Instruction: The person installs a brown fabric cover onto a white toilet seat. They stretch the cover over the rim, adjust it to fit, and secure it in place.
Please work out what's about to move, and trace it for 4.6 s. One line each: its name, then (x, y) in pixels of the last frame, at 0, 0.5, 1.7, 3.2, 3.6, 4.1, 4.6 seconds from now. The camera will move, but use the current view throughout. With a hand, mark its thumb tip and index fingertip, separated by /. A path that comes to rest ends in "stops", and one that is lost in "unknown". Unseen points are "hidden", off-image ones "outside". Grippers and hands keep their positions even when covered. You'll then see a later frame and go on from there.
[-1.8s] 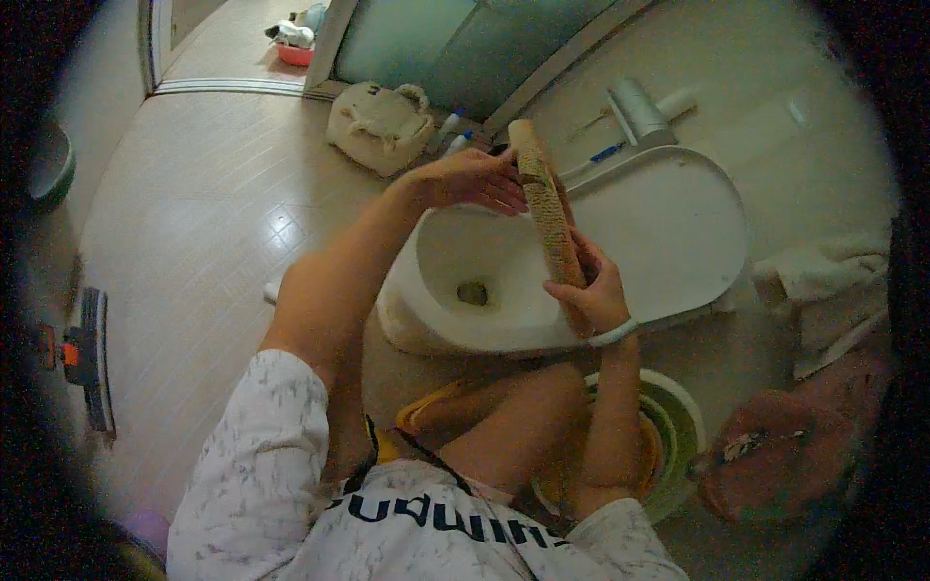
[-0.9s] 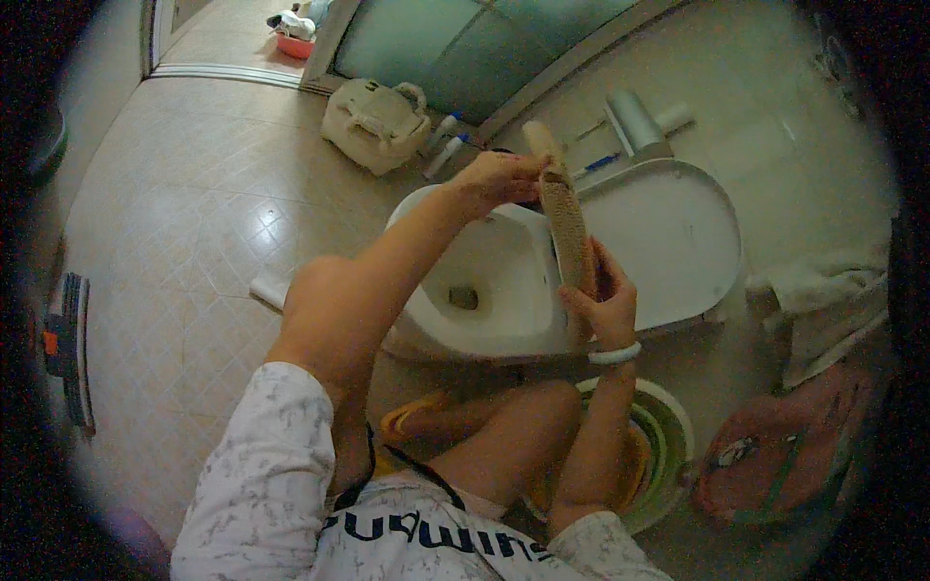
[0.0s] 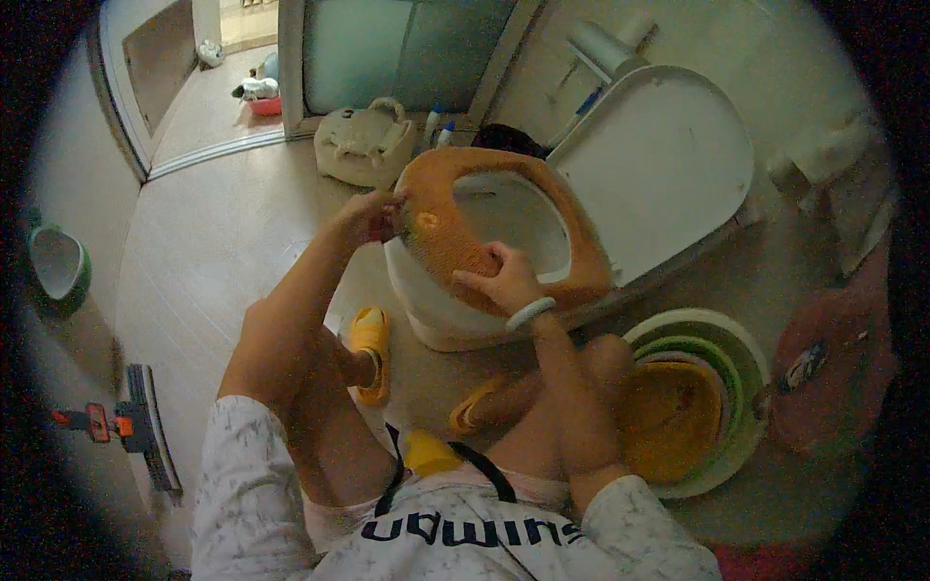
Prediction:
brown fabric toilet seat cover: (501, 232) (505, 238) (602, 217) (484, 245) (472, 263) (453, 284) (461, 259)
white toilet seat: (506, 232) (500, 240) (486, 239) stops
left hand: (405, 194)/(397, 208) (404, 208)/(391, 210) (584, 174)/(592, 163) (414, 143)/(446, 149) (414, 149)/(429, 156) (441, 246)/(446, 234) (438, 214)/(453, 189)
right hand: (461, 274)/(476, 254) (435, 306)/(456, 269) (574, 286)/(583, 271) (600, 263)/(585, 254) (554, 315)/(548, 306) (545, 290)/(565, 254) (524, 260)/(534, 238)

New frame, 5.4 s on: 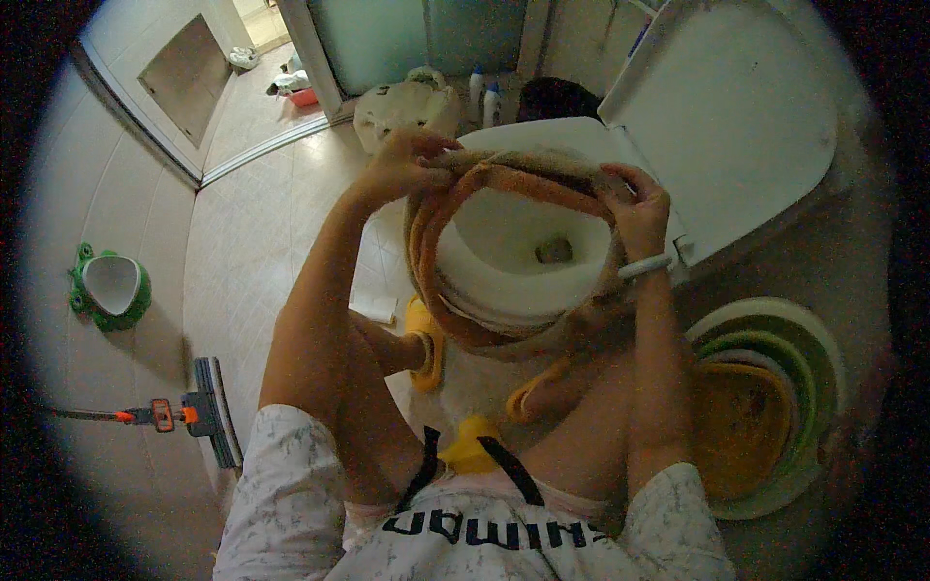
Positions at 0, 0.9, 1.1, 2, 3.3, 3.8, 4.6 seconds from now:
brown fabric toilet seat cover: (516, 244) (534, 249) (547, 237) (517, 260) (521, 269) (516, 262) (545, 245)
left hand: (449, 175)/(456, 149) (461, 191)/(468, 170) (446, 170)/(445, 155) (460, 191)/(466, 157) (499, 200)/(507, 192) (478, 202)/(477, 193) (478, 159)/(482, 168)
right hand: (599, 186)/(606, 167) (632, 200)/(636, 185) (656, 192)/(664, 186) (581, 223)/(576, 211) (574, 218)/(565, 209) (571, 211)/(570, 205) (599, 192)/(609, 173)

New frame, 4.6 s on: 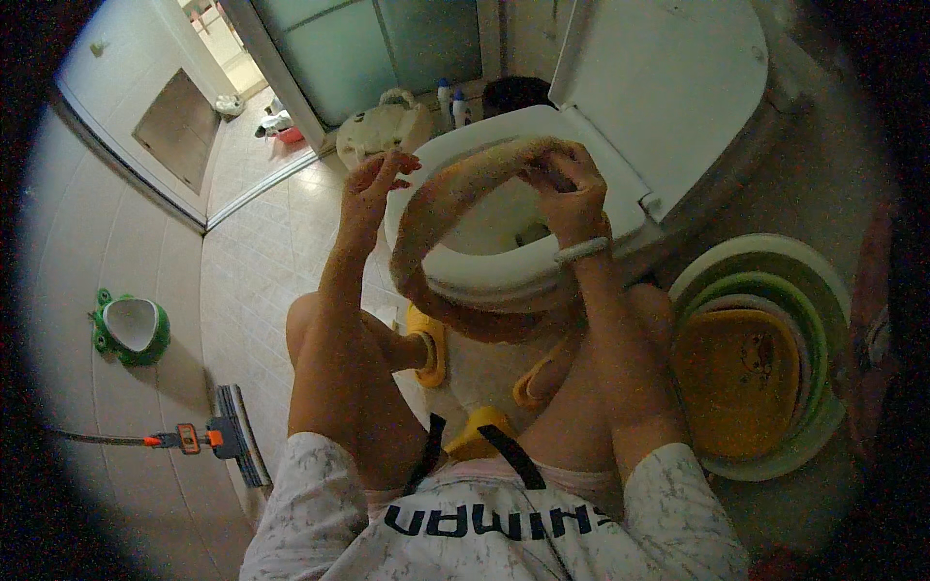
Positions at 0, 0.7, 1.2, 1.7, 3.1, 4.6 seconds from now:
brown fabric toilet seat cover: (487, 232) (473, 242) (476, 249) (461, 252) (393, 301) (296, 378)
left hand: (410, 165)/(421, 173) (415, 187)/(425, 164) (422, 201)/(420, 177) (413, 199)/(404, 166) (280, 261)/(281, 237) (194, 423)/(196, 394)
right hand: (531, 172)/(538, 151) (523, 203)/(520, 167) (555, 169)/(524, 166) (543, 162)/(517, 166) (454, 243)/(431, 251) (394, 321)/(395, 301)

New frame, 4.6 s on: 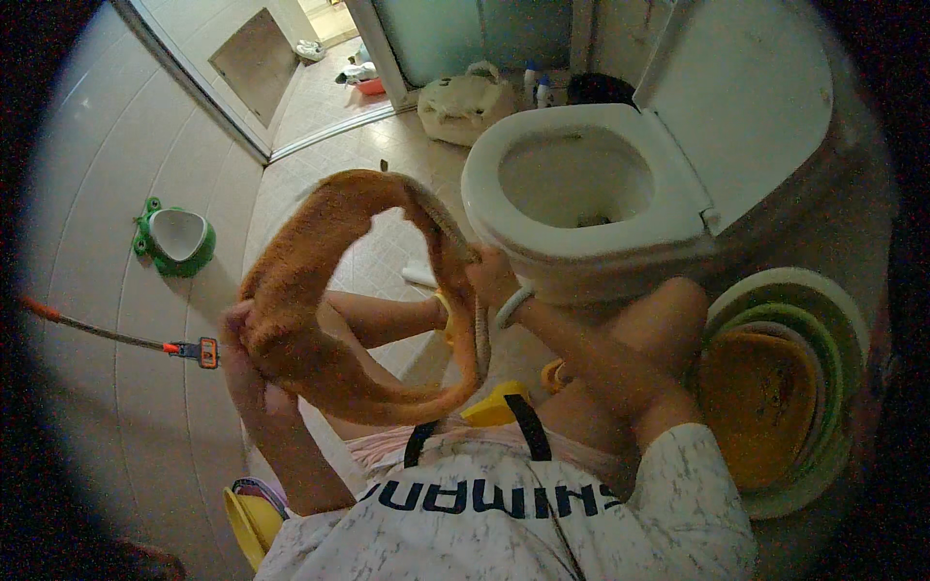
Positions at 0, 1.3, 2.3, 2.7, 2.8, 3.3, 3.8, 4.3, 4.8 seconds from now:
brown fabric toilet seat cover: (363, 298) (487, 283) (323, 305) (349, 309) (348, 307) (365, 310) (373, 294) (437, 284) (482, 268)
left hand: (250, 315)/(257, 290) (362, 303)/(377, 305) (235, 340)/(246, 324) (279, 350)/(285, 335) (280, 346)/(283, 325) (300, 352)/(295, 327) (336, 385)/(333, 334) (346, 344)/(366, 329) (334, 347)/(334, 347)
right hand: (466, 269)/(469, 251) (507, 239)/(490, 242) outside unknown

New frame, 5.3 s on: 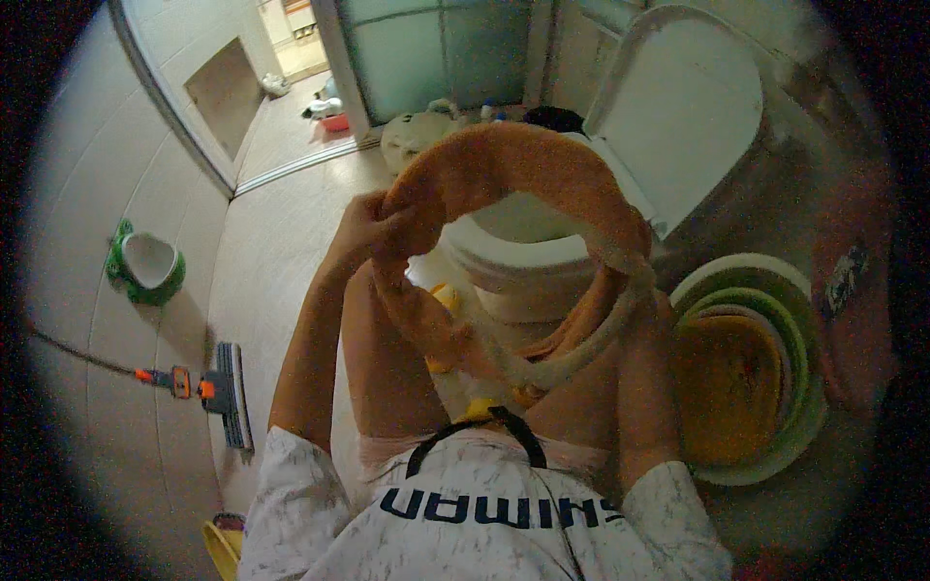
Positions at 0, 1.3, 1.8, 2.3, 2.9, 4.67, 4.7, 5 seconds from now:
brown fabric toilet seat cover: (511, 250) (510, 233) (513, 229) (514, 229) (509, 230) (454, 241) (442, 243) (373, 232)
left hand: (413, 213)/(408, 202) (443, 177)/(434, 193) (451, 175)/(446, 185) (454, 171)/(445, 190) (450, 174)/(437, 192) (375, 223)/(379, 220) (366, 222)/(370, 219) (291, 206)/(291, 192)
right hand: (644, 287)/(632, 277) (580, 183)/(580, 191) (582, 178)/(583, 187) (580, 177)/(580, 187) (577, 179)/(577, 187) (521, 194)/(509, 210) (519, 196)/(507, 216) (497, 204)/(498, 237)

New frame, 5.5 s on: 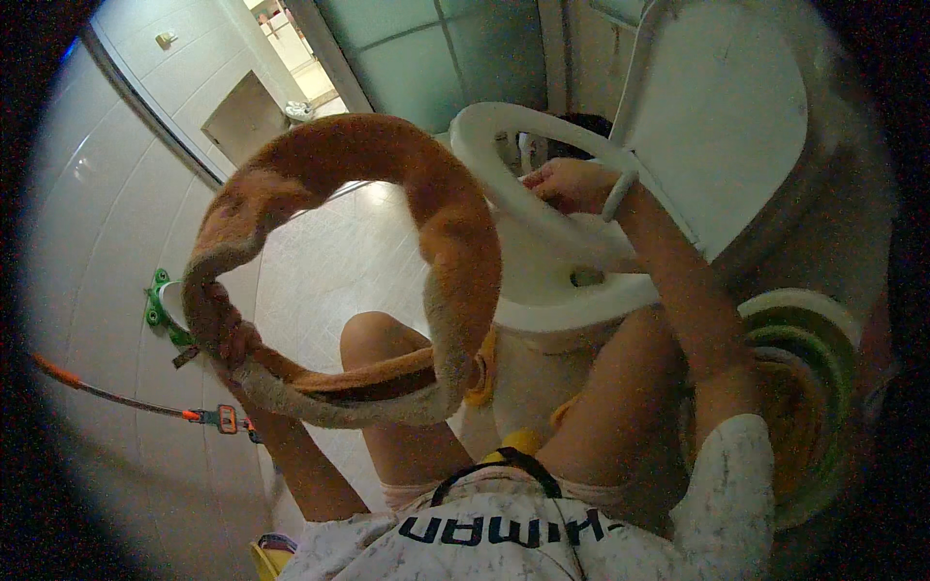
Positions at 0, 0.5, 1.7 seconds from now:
brown fabric toilet seat cover: (346, 269) (456, 244) (559, 227)
white toilet seat: (549, 182) (575, 189) (561, 184)
left hand: (220, 325)/(219, 302) (378, 230)/(378, 219) (499, 193)/(502, 184)
right hand: (530, 205)/(516, 204) (549, 205)/(537, 198) (520, 209)/(509, 204)

